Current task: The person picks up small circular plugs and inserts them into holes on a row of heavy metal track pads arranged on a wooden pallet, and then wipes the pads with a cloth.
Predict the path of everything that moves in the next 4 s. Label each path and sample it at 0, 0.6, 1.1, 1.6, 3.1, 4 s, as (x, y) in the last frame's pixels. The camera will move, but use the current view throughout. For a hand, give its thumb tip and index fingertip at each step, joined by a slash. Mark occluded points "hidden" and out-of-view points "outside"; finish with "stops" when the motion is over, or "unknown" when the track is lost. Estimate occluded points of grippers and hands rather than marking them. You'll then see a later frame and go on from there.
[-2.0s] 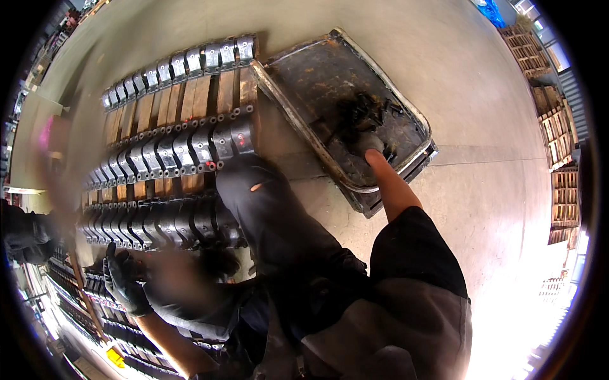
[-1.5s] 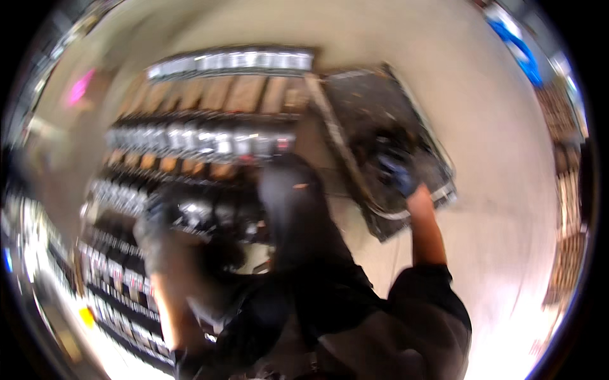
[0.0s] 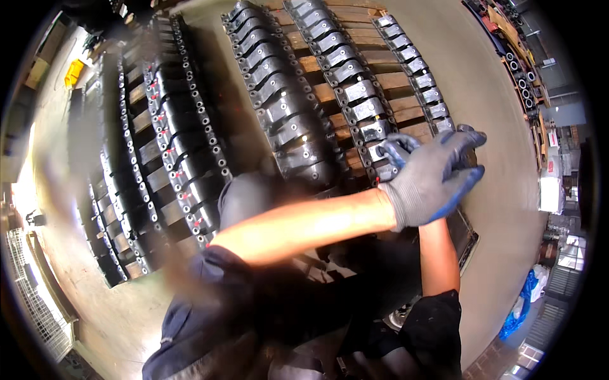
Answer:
handful of black plugs: (467, 152) (394, 64) (395, 59) (395, 60) (397, 67) (389, 59)
left hand: (464, 171)/(468, 141) (415, 85)/(398, 57) (415, 81)/(399, 54) (415, 81)/(398, 55) (403, 73)/(389, 57) (396, 62)/(378, 45)
right hand: (395, 150)/(393, 145) (307, 100)/(309, 95) (305, 100)/(306, 94) (304, 101)/(307, 95) (406, 80)/(401, 76) (320, 78)/(321, 74)

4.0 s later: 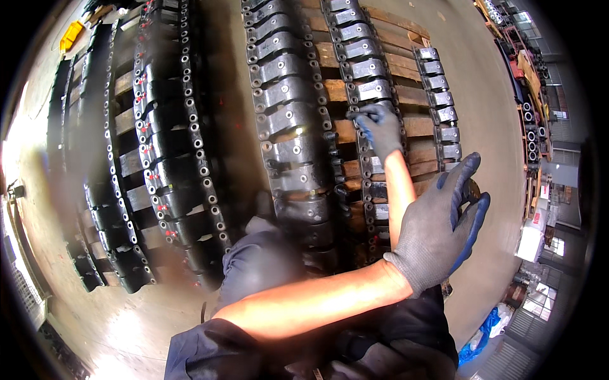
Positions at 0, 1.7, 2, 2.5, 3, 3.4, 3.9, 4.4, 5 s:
handful of black plugs: (471, 190) (460, 183) (440, 177) hidden hidden hidden hidden hidden hidden
small black plug: (351, 115) (320, 124) stops
small black plug: hidden hidden hidden hidden (424, 96) (273, 141) (266, 139) stops
left hand: (476, 202)/(466, 158) (469, 191)/(455, 154) (434, 148)/(442, 131) (462, 166)/(455, 140) (475, 166)/(416, 100) (490, 217)/(481, 142) (494, 221)/(485, 153) (494, 223)/(487, 162) (494, 222)/(489, 165)
right hand: (357, 118)/(359, 112) (347, 110)/(360, 100) (449, 170)/(449, 154) (445, 196)/(455, 179) (429, 121)/(427, 113) (280, 140)/(279, 133) (272, 146)/(268, 136) (272, 146)/(268, 139) (270, 141)/(269, 132)

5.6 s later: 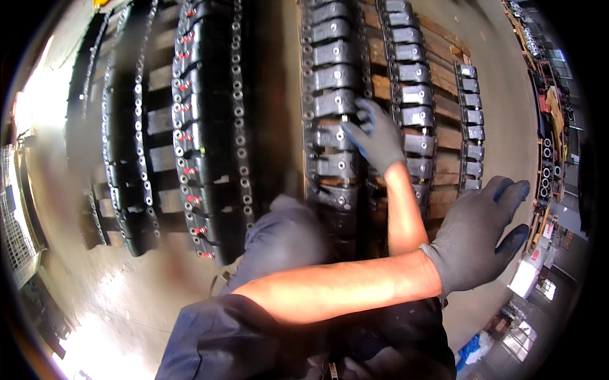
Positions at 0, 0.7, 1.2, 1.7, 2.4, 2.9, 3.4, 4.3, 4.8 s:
left hand: (516, 235)/(520, 187) (457, 278)/(477, 255) (456, 259)/(468, 243) (450, 272)/(462, 247) (416, 303)/(435, 258) (406, 312)/(433, 281) (400, 277)/(412, 259) (402, 304)/(412, 279) (407, 318)/(414, 307)
right hand: (348, 127)/(363, 104) (433, 305)/(431, 263) (369, 354)/(371, 351) (382, 321)/(388, 316) (378, 315)/(381, 312) (377, 308)/(387, 303) (377, 301)/(383, 294) (384, 311)/(395, 312) (399, 335)/(411, 332)

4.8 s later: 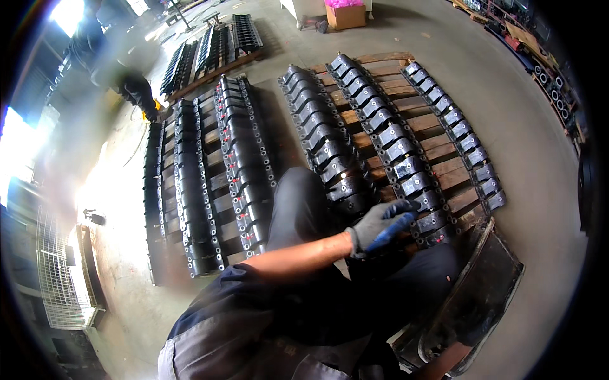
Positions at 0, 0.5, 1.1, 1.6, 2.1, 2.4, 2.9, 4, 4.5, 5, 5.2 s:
handful of black plugs: hidden (392, 243) (373, 255) (379, 244) (382, 255) (380, 259) (378, 261) (378, 265) (383, 261) (393, 247) (396, 240)
left hand: (406, 219)/(414, 214) (386, 215)/(407, 227) (367, 215)/(389, 232) (379, 228)/(392, 239) (382, 238)/(395, 243) (380, 239)/(389, 246) (381, 241)/(392, 249) (384, 255)/(385, 261) (377, 279)/(386, 264) (383, 259)/(398, 241) (396, 244)/(405, 228)
right hand: (475, 313)/(486, 303) (382, 252)/(394, 221) (379, 247)/(384, 226) (381, 251)/(386, 236) (387, 257)/(392, 239) (388, 254)/(391, 241) (384, 253)/(389, 236) (385, 260)/(388, 239) (391, 258)/(393, 250) (400, 246)/(404, 234) (413, 233)/(416, 224)

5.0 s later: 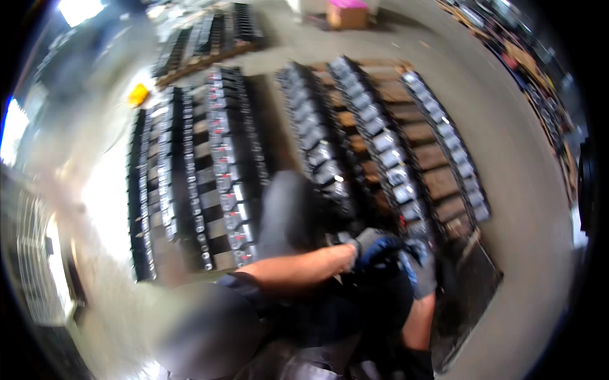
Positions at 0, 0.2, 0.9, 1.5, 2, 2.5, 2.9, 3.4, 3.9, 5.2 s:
handful of black plugs: (392, 255) (397, 248) (396, 130) (398, 113) (397, 117) (397, 120) (392, 118) (382, 113) (392, 120) (389, 111)
left hand: (382, 266)/(398, 249) (399, 252)/(407, 238) (388, 109)/(399, 113) (384, 100)/(397, 105) (383, 98)/(399, 105) (386, 105)/(398, 107) (379, 104)/(391, 107) (383, 103)/(387, 105) (399, 115)/(398, 118) (392, 111)/(388, 109)
right hand: (399, 253)/(403, 242) (413, 242)/(416, 234) (353, 127)/(357, 125) (336, 127)/(339, 124) (335, 125)/(339, 121) (336, 130)/(341, 125) (336, 125)/(344, 110) (390, 101)/(391, 100) (402, 128)/(398, 114) (397, 120)/(393, 98)

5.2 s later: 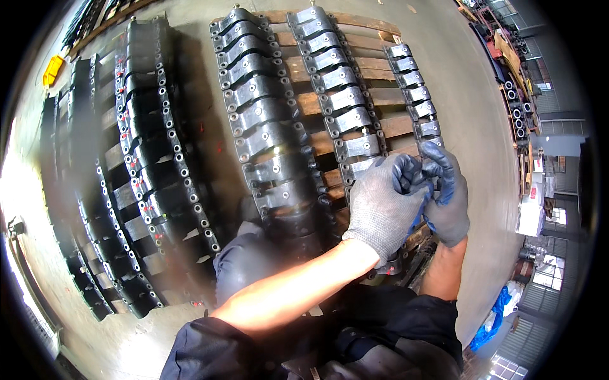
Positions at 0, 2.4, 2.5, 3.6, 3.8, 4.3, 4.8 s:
handful of black plugs: (415, 179) (408, 188) (403, 174) (390, 143) hidden hidden hidden
small black plug: hidden hidden hidden (414, 148) (287, 136) (244, 149) (241, 150)
left hand: (419, 182)/(413, 173) (405, 161)/(409, 154) (391, 149)/(397, 143) (361, 120)/(372, 101) (374, 118)/(366, 101) (398, 129)/(391, 106) (414, 133)/(405, 112)
right hand: (417, 185)/(424, 149) (315, 116)/(329, 108) (334, 116)/(343, 109) (422, 159)/(421, 150) (305, 134)/(304, 127) (249, 152)/(244, 145) (245, 155)/(244, 149)

